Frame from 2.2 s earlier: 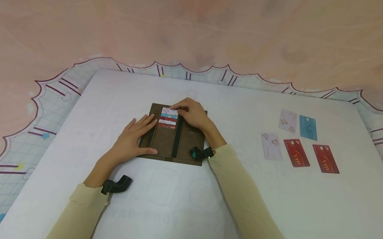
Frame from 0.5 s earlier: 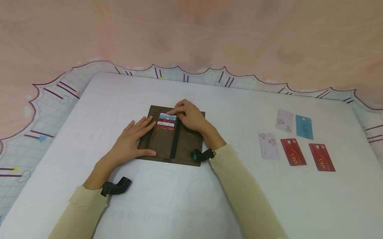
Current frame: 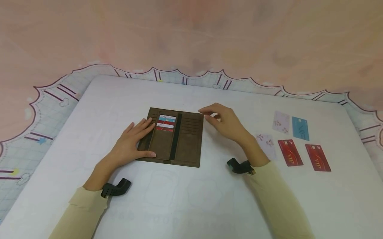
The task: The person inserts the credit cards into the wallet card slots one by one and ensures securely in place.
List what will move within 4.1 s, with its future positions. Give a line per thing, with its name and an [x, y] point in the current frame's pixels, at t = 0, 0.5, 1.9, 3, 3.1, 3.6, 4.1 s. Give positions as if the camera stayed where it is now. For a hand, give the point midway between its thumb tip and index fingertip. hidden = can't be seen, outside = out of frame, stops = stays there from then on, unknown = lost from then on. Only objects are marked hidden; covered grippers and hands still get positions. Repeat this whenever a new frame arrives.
white card with pink floral print: [267, 147] [267, 147] [269, 144] [266, 142] [265, 140] [244, 126] [227, 118]
right hand: [198, 115] [256, 127] [260, 141] [264, 132] [263, 129] [244, 115] [227, 108]

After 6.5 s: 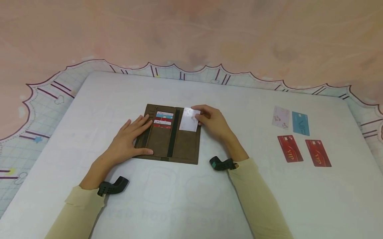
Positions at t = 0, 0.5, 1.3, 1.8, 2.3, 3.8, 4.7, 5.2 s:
white card with pink floral print: [190, 120] [189, 124] [188, 127] stops
right hand: [190, 113] [188, 117] [186, 122] [187, 124] [187, 126] [188, 121] [248, 115] [277, 125]

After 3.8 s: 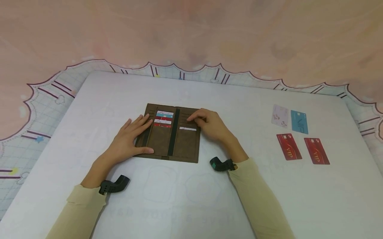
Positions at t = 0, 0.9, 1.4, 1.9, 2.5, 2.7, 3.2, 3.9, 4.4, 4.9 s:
red VIP card: [289, 147] [289, 147] [289, 147] [289, 147] [289, 147] [287, 147] [288, 148] [292, 146] [296, 143] [296, 137]
right hand: [188, 120] [248, 113] [276, 124] [290, 135] [283, 141] [282, 142] [281, 142] [285, 140] [287, 135] [290, 125]

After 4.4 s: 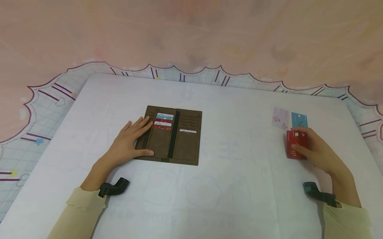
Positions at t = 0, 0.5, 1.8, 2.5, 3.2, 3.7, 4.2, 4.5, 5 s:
red VIP card: [297, 145] [297, 139] [251, 110] [224, 108] [200, 110] [196, 113] [194, 114] [192, 116] [191, 117]
right hand: [288, 137] [290, 127] [246, 101] [219, 99] [196, 102] [191, 106] [188, 107] [186, 109] [186, 109]

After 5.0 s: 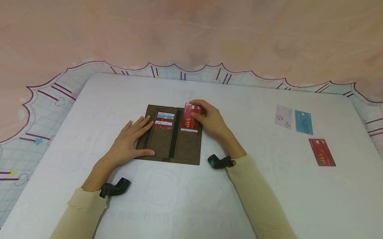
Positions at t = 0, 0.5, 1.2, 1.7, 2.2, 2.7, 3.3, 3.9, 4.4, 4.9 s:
red VIP card: [191, 116] [191, 117] [191, 119] [190, 122] [189, 124] [189, 126] stops
right hand: [186, 108] [187, 109] [187, 113] [186, 117] [185, 120] [185, 123] [184, 124] [184, 125] [184, 124] [197, 109]

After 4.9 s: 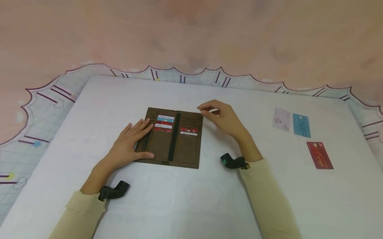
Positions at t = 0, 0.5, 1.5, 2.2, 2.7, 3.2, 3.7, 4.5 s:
right hand: [197, 111] [257, 101] [285, 113] [279, 115] [280, 114] [282, 115] [283, 114] [283, 105]

